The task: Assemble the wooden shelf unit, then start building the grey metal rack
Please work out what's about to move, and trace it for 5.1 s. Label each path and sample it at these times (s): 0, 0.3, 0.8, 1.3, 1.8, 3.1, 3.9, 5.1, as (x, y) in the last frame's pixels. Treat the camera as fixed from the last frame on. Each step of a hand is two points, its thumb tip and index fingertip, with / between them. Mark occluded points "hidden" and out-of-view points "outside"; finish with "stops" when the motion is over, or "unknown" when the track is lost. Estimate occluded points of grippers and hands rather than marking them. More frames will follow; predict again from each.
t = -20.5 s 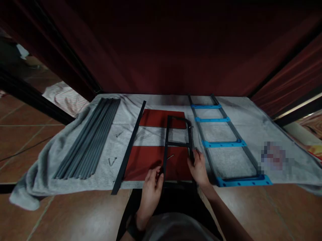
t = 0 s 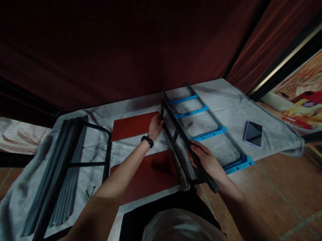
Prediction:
black metal side frame: (182, 142) (179, 150) (174, 156) (173, 155) (171, 149) (173, 149) (177, 141) (176, 138)
left hand: (163, 122)/(161, 117) (189, 187)/(186, 169) (191, 196)/(189, 184) (185, 193)/(182, 182) (181, 192)/(178, 179) (188, 187)/(186, 178) (173, 193)/(179, 180) (168, 173)/(167, 155)
right hand: (189, 147)/(186, 143) (183, 156)/(181, 150) (185, 158)/(179, 156) (189, 162)/(184, 162) (193, 181)/(188, 182) (186, 190)/(183, 179) (188, 183)/(188, 180) (186, 178)/(186, 175)

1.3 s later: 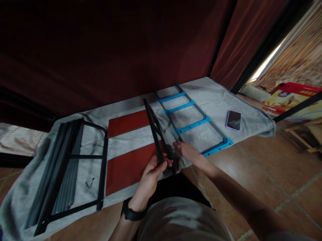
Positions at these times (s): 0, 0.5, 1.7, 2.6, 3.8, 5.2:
black metal side frame: (158, 136) (159, 136) (161, 136) (167, 131) (165, 128) (164, 128)
left hand: (168, 162)/(167, 157) (165, 162)/(164, 155) (171, 159)/(170, 155) (164, 175)/(169, 163) (160, 159)/(158, 144) (167, 167)/(169, 155)
right hand: (177, 148)/(173, 148) (181, 163)/(178, 165) (176, 171)/(173, 164) (178, 166)/(178, 164) (176, 162)/(176, 160) (174, 162)/(175, 161)

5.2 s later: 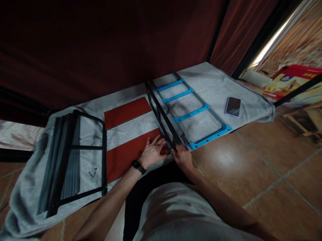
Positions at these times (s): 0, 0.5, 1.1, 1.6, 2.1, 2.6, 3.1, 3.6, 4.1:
left hand: (166, 155)/(168, 143) (167, 153)/(169, 143) (158, 138)/(154, 129) (155, 138)/(149, 134) (162, 159)/(160, 137) (156, 144)/(151, 131) (158, 144)/(155, 132) (164, 161)/(168, 148) (164, 154)/(167, 146)

